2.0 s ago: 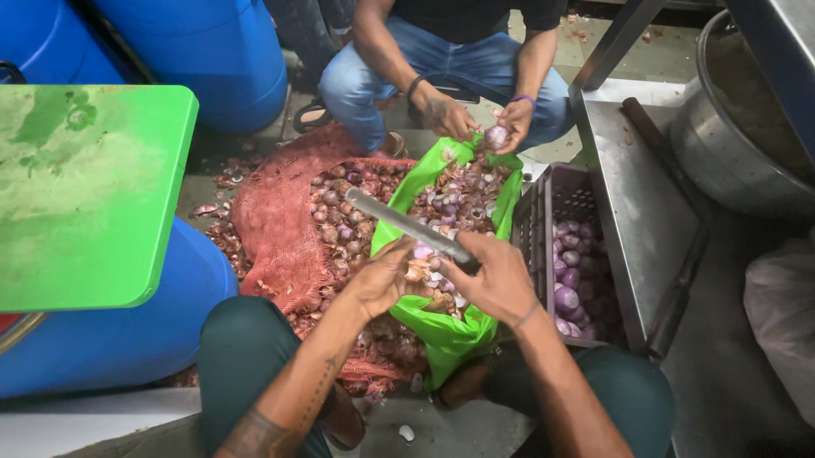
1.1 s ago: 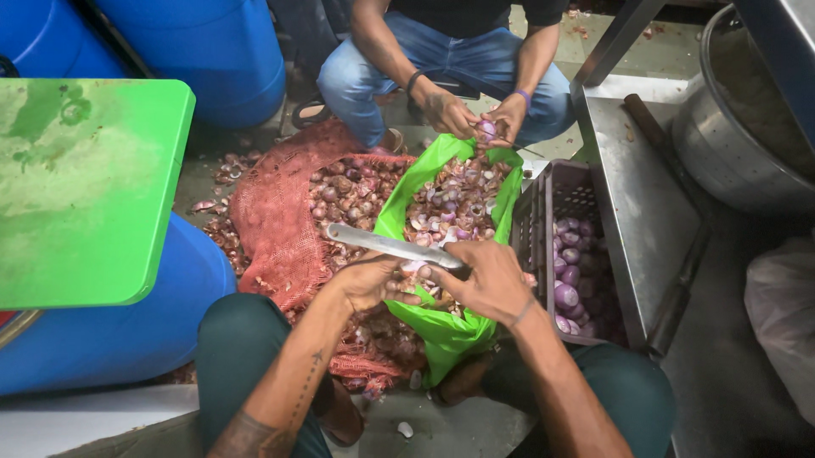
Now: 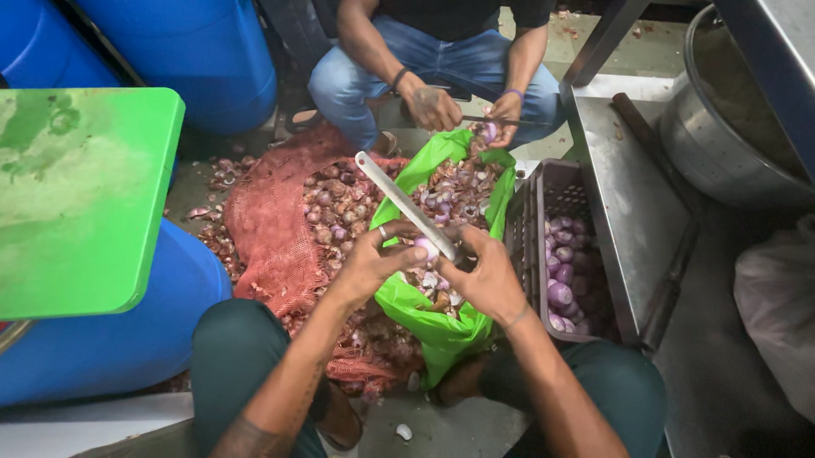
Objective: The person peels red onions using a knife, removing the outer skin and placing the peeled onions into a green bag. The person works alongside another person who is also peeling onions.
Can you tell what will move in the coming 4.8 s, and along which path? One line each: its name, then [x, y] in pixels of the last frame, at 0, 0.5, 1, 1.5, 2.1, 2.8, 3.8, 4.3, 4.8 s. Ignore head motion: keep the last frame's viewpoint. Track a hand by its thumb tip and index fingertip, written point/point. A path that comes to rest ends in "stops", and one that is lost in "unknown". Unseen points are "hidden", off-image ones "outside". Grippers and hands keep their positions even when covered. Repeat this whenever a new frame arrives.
long steel knife: [418, 216] [424, 215] [461, 197] [432, 216] [434, 214] [431, 220] [547, 175] [534, 178] [443, 260]
red onion: [427, 251] [433, 256] [436, 246] [430, 253] [437, 260] [438, 266] [522, 263] hidden hidden
left hand: [422, 254]/[424, 231] [431, 273]/[429, 245] [422, 252]/[433, 231] [429, 265]/[423, 245] [436, 269]/[428, 250] [435, 276]/[432, 256] [529, 285]/[526, 261] [432, 240]/[429, 231] [343, 270]/[329, 263]
right hand: [435, 261]/[440, 238] [447, 270]/[458, 259] [461, 251]/[459, 237] [449, 264]/[445, 246] [441, 273]/[450, 253] [442, 277]/[455, 259] [524, 219]/[531, 212] [526, 245]/[523, 240] [457, 287]/[474, 273]

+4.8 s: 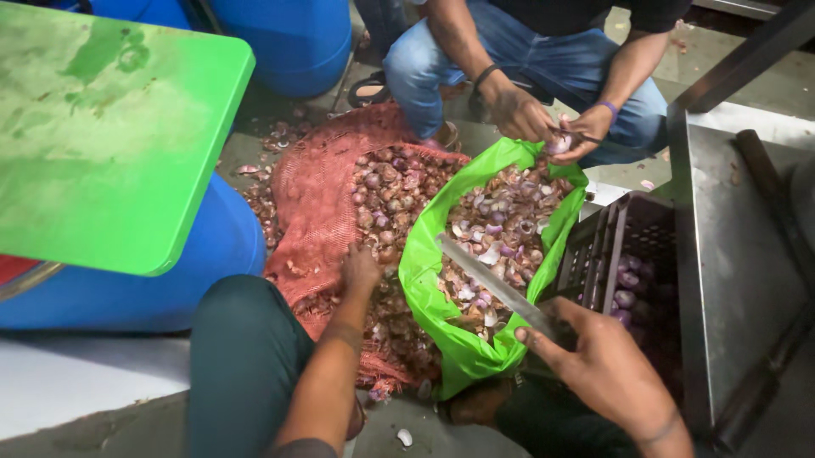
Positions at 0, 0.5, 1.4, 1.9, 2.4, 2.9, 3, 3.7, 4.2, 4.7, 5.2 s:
long steel knife: [507, 295] [518, 282] [517, 244] [524, 241] [525, 236] [517, 211] [506, 209] [519, 232] [511, 230] [496, 232] [497, 221]
red onion: hidden hidden [495, 266] [511, 293] [510, 285] [506, 256] [486, 234] [505, 274] [504, 273] [503, 266] [481, 249]
left hand: [382, 261]/[368, 250] [395, 208]/[383, 209] [475, 265]/[502, 236] [497, 310]/[520, 266] [499, 302]/[515, 260] [507, 277]/[509, 229] [492, 257]/[485, 214] [491, 296]/[510, 245] [492, 292]/[510, 246] [492, 283]/[509, 242] [481, 252]/[479, 224]
right hand: [519, 332]/[539, 317] [533, 327]/[556, 324] [507, 308]/[519, 305] [513, 314]/[522, 294] [519, 302]/[511, 293] [521, 269]/[514, 315] [526, 268]/[514, 312] [497, 304]/[514, 280] [497, 303]/[506, 297] [497, 294]/[492, 298] [515, 279]/[508, 301]

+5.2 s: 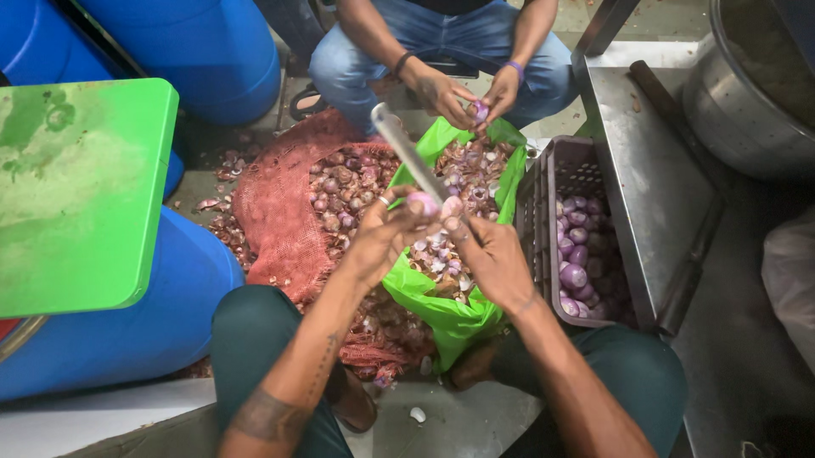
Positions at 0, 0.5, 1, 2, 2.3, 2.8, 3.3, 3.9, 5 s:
long steel knife: [425, 178] [453, 171] [435, 189] [471, 167] [479, 181] [498, 161] [518, 157] [566, 146] [511, 165]
red onion: [420, 207] [431, 207] [434, 222] [416, 208] [440, 224] [450, 228] [412, 201] hidden hidden
left hand: [418, 208]/[416, 187] [424, 219]/[417, 197] [438, 241]/[441, 198] [424, 217]/[412, 180] [443, 240]/[443, 209] [443, 246]/[440, 219] [408, 206]/[404, 190] [554, 238]/[540, 225] [267, 224]/[248, 216]
right hand: [451, 223]/[454, 247] [463, 220]/[473, 227] [453, 224]/[457, 242] [477, 214]/[470, 227] [463, 222]/[459, 223] [477, 223]/[481, 223] [495, 217]/[511, 214] [535, 204]/[543, 199] [506, 226]/[515, 230]

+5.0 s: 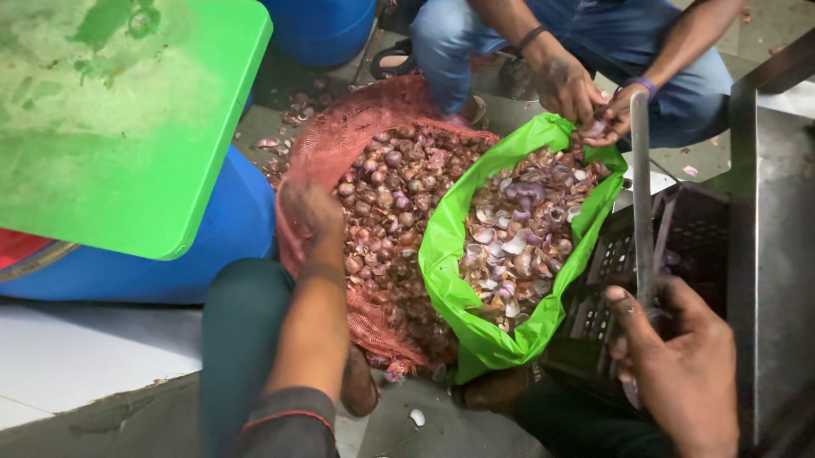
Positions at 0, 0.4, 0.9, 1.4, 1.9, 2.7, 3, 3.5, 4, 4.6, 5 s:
long steel knife: [643, 223] [646, 227] [654, 230] [657, 229] [643, 231] [617, 242] [602, 238] [570, 243] [562, 246] [542, 230] [542, 232]
red onion: hidden hidden hidden hidden hidden hidden hidden hidden hidden [490, 232] [520, 266]
red mesh onion sack: [357, 223] [364, 225] [369, 215] [377, 216] stops
left hand: [323, 191]/[307, 179] [371, 120]/[366, 95] [331, 112]/[303, 103] [389, 100]/[366, 90] [383, 243]/[376, 227] [394, 211]/[389, 206] [398, 213]/[382, 207] [393, 206]/[379, 190] [381, 164]/[387, 165] [471, 242]/[492, 222] [506, 283]/[530, 259]
right hand: [613, 294]/[620, 299] [615, 303]/[623, 304] [624, 310]/[633, 310] [626, 310]/[630, 307] [620, 302]/[626, 305] [602, 311]/[612, 303] [592, 305]/[602, 303] [610, 295]/[583, 319] [587, 297]/[575, 307] [528, 299]/[540, 289] [525, 302]/[533, 286]

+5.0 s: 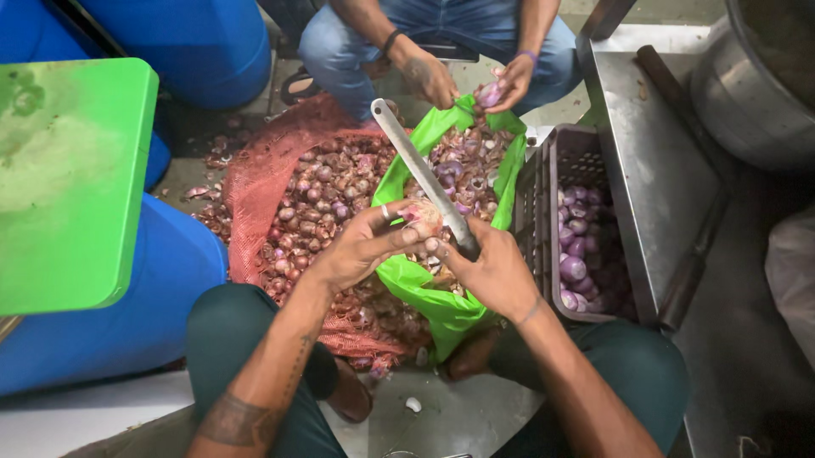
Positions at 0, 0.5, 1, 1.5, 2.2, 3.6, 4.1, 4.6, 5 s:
long steel knife: [430, 184] [425, 182] [427, 176] [409, 171] [447, 152] [464, 180] [425, 172] [419, 177] [418, 170]
red onion: [422, 219] [429, 217] [428, 218] [425, 215] [408, 199] [417, 206] [424, 213] [425, 216] [426, 208]
left hand: [412, 235]/[431, 211] [419, 229]/[437, 216] [422, 232]/[437, 215] [423, 227]/[435, 210] [399, 198]/[400, 189] [406, 213]/[412, 185] [411, 224]/[428, 196] [417, 224]/[436, 211] [419, 216]/[427, 185]
right hand: [432, 246]/[440, 233] [434, 243]/[445, 242] [435, 240]/[451, 234] [435, 229]/[434, 246] [465, 203]/[467, 239] [462, 203]/[485, 192] [425, 236]/[439, 223] [424, 235]/[422, 222] [429, 225]/[431, 213]

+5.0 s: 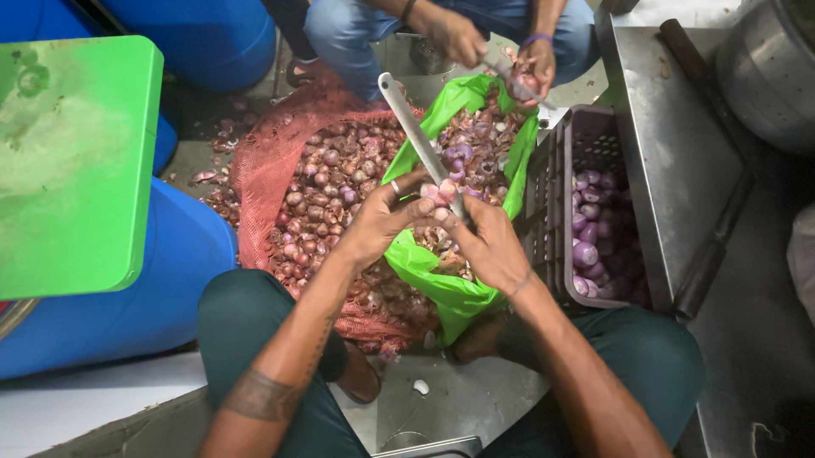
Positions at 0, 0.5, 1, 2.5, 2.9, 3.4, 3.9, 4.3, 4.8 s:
long steel knife: [428, 155] [423, 154] [483, 141] [429, 163] [441, 155] [436, 156] [445, 156] [454, 156] [463, 156]
red onion: [436, 195] [429, 197] [423, 179] [437, 216] [439, 207] [440, 213] [438, 213] [446, 213] [449, 201]
left hand: [429, 203]/[437, 172] [430, 203]/[432, 177] [418, 191]/[416, 166] [434, 220]/[435, 202] [430, 215]/[427, 193] [431, 223]/[425, 203] [422, 209]/[429, 199] [432, 219]/[435, 206] [428, 204]/[431, 198]
right hand: [439, 213]/[441, 201] [448, 204]/[445, 216] [472, 187]/[494, 192] [437, 228]/[450, 205] [439, 222]/[447, 198] [435, 225]/[445, 209] [439, 218]/[443, 210] [447, 218]/[448, 211] [463, 204]/[453, 189]

